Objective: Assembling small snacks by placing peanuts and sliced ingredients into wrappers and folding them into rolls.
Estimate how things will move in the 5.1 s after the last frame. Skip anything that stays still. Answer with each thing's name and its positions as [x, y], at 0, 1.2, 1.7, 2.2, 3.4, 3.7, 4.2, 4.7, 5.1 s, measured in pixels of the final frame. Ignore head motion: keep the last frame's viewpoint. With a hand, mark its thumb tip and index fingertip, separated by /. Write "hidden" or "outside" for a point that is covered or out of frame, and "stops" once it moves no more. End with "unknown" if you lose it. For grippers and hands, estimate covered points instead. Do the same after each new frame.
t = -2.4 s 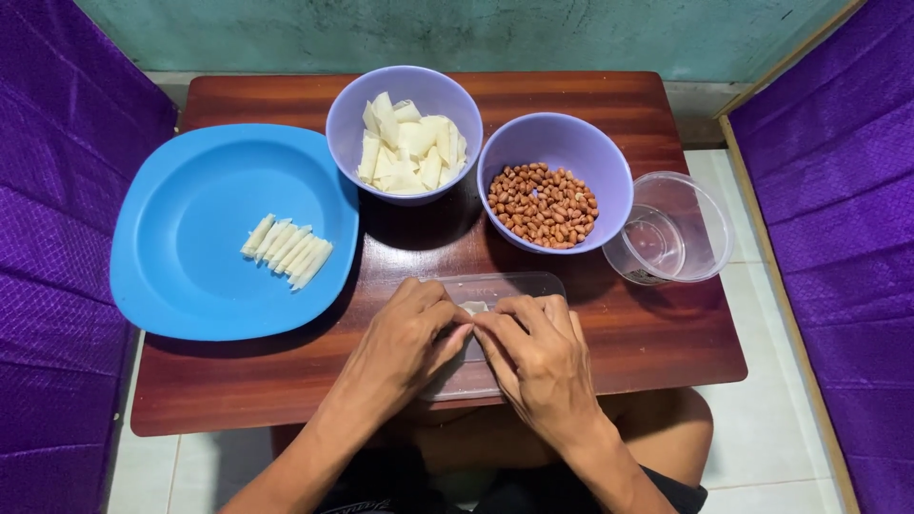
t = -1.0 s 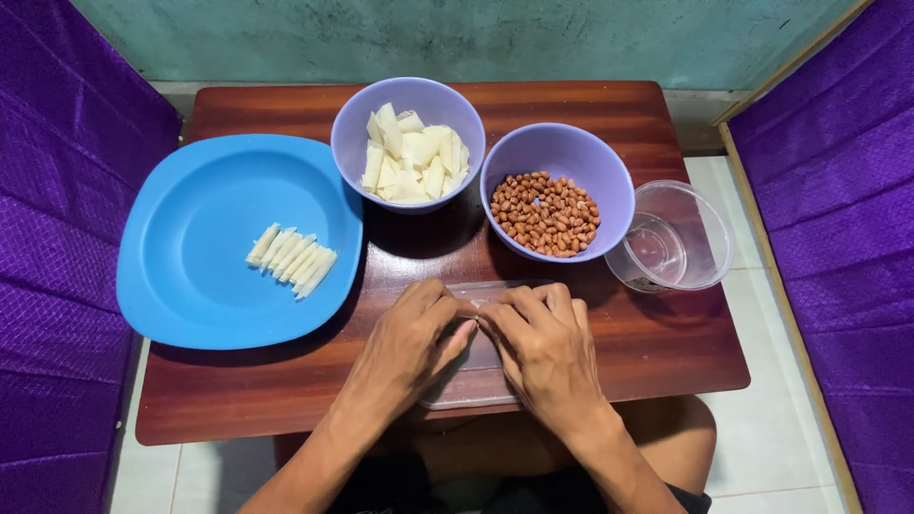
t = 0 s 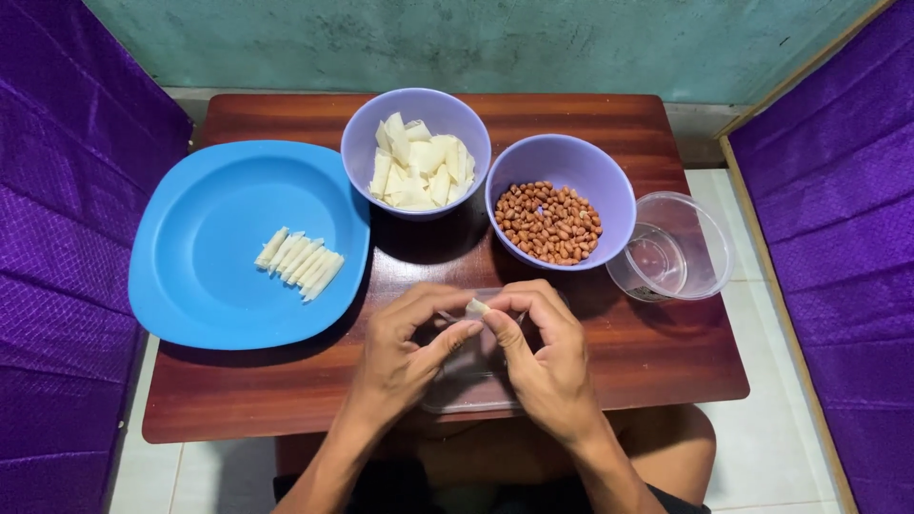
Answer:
small white wrapper roll: [477, 307] [459, 288] [458, 281] [451, 293] [459, 290] [466, 285] [437, 284] [220, 246] [250, 245]
left hand: [476, 332]/[479, 299] [466, 308]/[461, 305] [459, 287]/[460, 279] [466, 307]/[443, 280] [459, 292]/[461, 292] [446, 282]/[453, 282] [422, 309]/[430, 304] [205, 257]/[212, 239] [226, 250]/[232, 248]
right hand: [488, 319]/[487, 314] [477, 317]/[465, 297] [465, 288]/[449, 278] [468, 296]/[443, 302] [457, 303]/[445, 301] [471, 293]/[449, 291] [425, 297]/[400, 289] [235, 233]/[238, 246] [259, 220]/[263, 233]

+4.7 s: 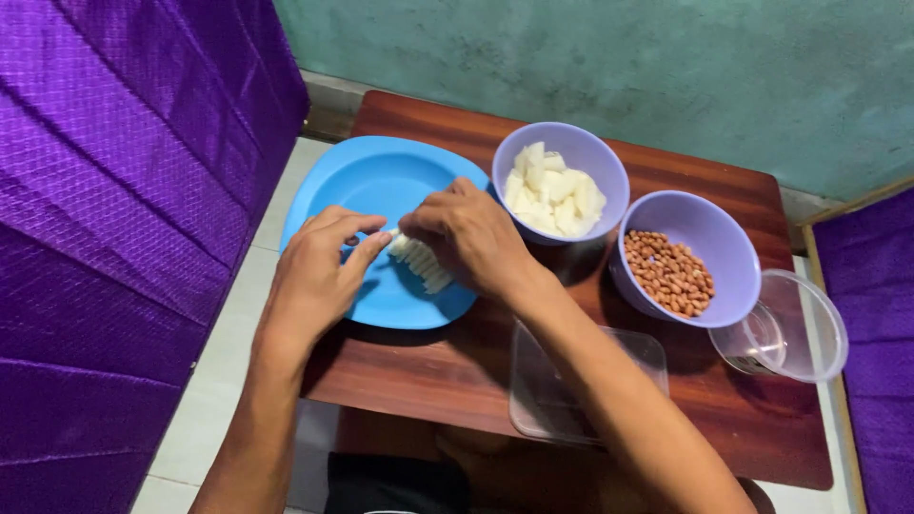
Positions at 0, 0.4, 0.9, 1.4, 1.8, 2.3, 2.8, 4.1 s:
small white pastry wrapper: hidden hidden hidden hidden hidden hidden [576, 216] [630, 303]
purple bowl of white wrappers: [560, 183] [560, 183] [560, 183] [560, 183] [559, 187] [559, 213] [559, 213] [587, 203]
left hand: [382, 239]/[385, 225] [377, 235]/[378, 235] [375, 229]/[378, 230] [430, 226]/[435, 224] [519, 197]/[481, 169] [511, 232]/[503, 195] [506, 232]/[501, 187] [634, 292]/[629, 305]
right hand: [413, 225]/[410, 236] [407, 216]/[405, 227] [408, 217]/[403, 222] [526, 234]/[500, 208] [579, 273]/[555, 250] [577, 262]/[568, 248] [588, 225]/[585, 219] [686, 300]/[676, 286]

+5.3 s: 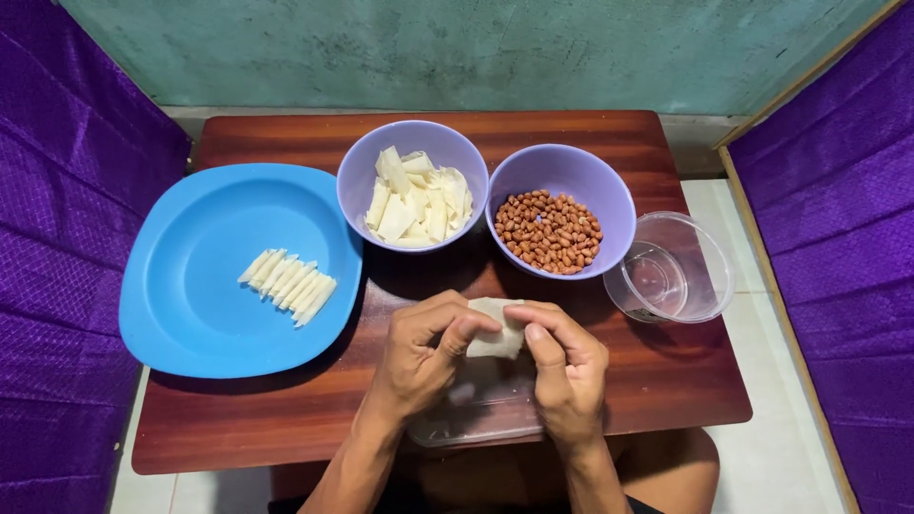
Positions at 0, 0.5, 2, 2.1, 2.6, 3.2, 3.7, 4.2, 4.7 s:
small white pastry wrapper: [494, 327] [492, 334] [496, 322] [502, 327] [505, 333] [505, 328] [486, 330] [505, 359] [483, 339]
clear rectangular plastic lid: [484, 383] [484, 383] [484, 383] [484, 383] [484, 383] [484, 383] [484, 383] [484, 383] [483, 357]
left hand: [480, 325]/[496, 332] [491, 328]/[496, 311] [502, 345]/[503, 300] [489, 339]/[502, 321] [488, 334]/[502, 307] [478, 313]/[488, 294] [471, 331]/[479, 317] [464, 370]/[463, 350] [470, 377]/[471, 343]
right hand: [533, 335]/[505, 316] [506, 333]/[499, 312] [522, 328]/[517, 307] [522, 332]/[515, 309] [531, 334]/[505, 321] [523, 336]/[515, 314] [508, 338]/[504, 317] [514, 399]/[510, 374] [493, 383]/[484, 353]

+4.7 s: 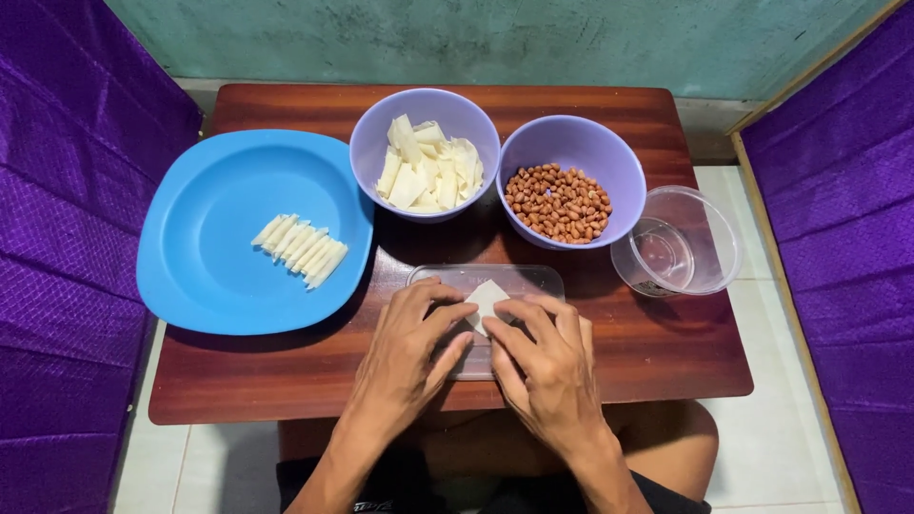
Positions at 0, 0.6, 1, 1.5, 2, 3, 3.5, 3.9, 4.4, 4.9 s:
left hand: [472, 340]/[473, 308] [474, 347]/[463, 296] [477, 336]/[469, 287] [524, 231]/[531, 203] [518, 234]/[534, 198] [521, 233]/[532, 198] [520, 234]/[533, 199] [520, 231]/[533, 197] [488, 353]/[490, 329] [487, 343]/[488, 331]
right hand: [494, 346]/[486, 318] [519, 341]/[510, 335] [562, 313]/[545, 296] [525, 214]/[524, 203] [597, 194]/[591, 190] [560, 207]/[558, 197] [553, 208]/[566, 207] [568, 215]/[569, 215] [511, 342]/[508, 328] [510, 353]/[496, 333]

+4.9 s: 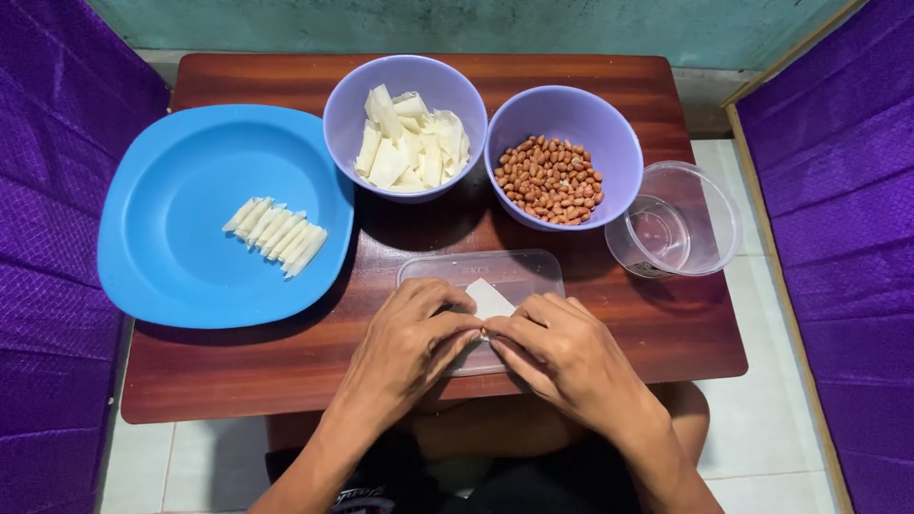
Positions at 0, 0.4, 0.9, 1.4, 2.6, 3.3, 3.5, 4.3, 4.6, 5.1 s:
left hand: [475, 337]/[476, 324] [482, 337]/[478, 322] [484, 339]/[482, 325] [482, 338]/[480, 325] [476, 332]/[479, 311] [476, 317]/[474, 306] stops
right hand: [499, 347]/[485, 326] [495, 335]/[495, 330] [497, 336]/[496, 328] [495, 336]/[490, 323] [491, 326]/[486, 311] [488, 320]/[486, 303] [489, 313]/[487, 302] [488, 305]/[489, 300] [492, 322]/[484, 297] [485, 318]/[483, 295]

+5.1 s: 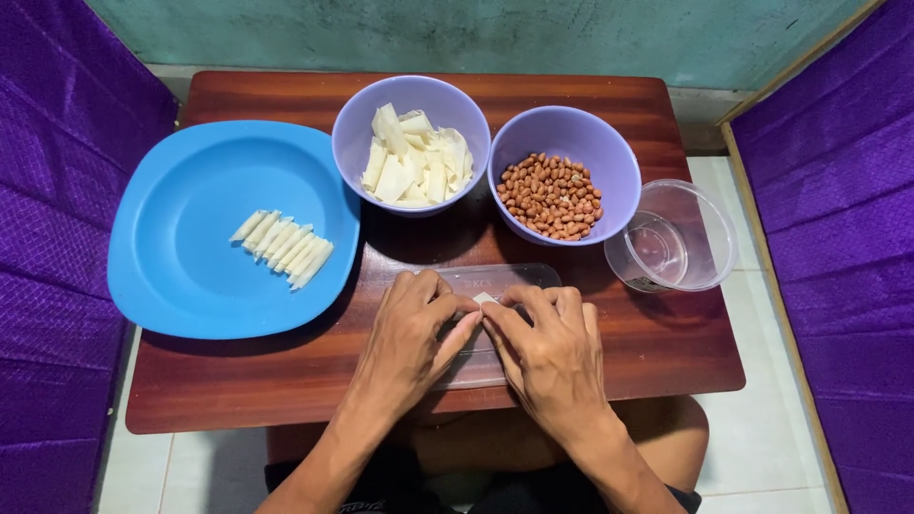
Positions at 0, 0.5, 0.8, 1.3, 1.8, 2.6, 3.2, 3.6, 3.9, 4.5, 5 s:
small white pastry wrapper: [483, 303] [467, 314] [452, 314] [458, 297] [451, 299] [449, 328] [458, 321] [452, 312] [435, 313] [241, 288] [228, 205]
left hand: [476, 318]/[472, 310] [433, 303]/[446, 278] [447, 329]/[456, 299] [455, 321]/[454, 311] [458, 318]/[454, 310] [469, 348]/[463, 309] [450, 326]/[457, 316] [461, 333]/[458, 298] [452, 321]/[452, 305] [243, 296]/[250, 293] [213, 215]/[223, 222]
right hand: [488, 324]/[486, 301] [478, 328]/[468, 319] [460, 326]/[446, 329] [462, 329]/[459, 287] [463, 318]/[452, 304] [462, 332]/[446, 337] [460, 328]/[445, 328] [469, 320]/[453, 311] [463, 323]/[447, 311] [258, 288]/[255, 284] [233, 200]/[224, 191]

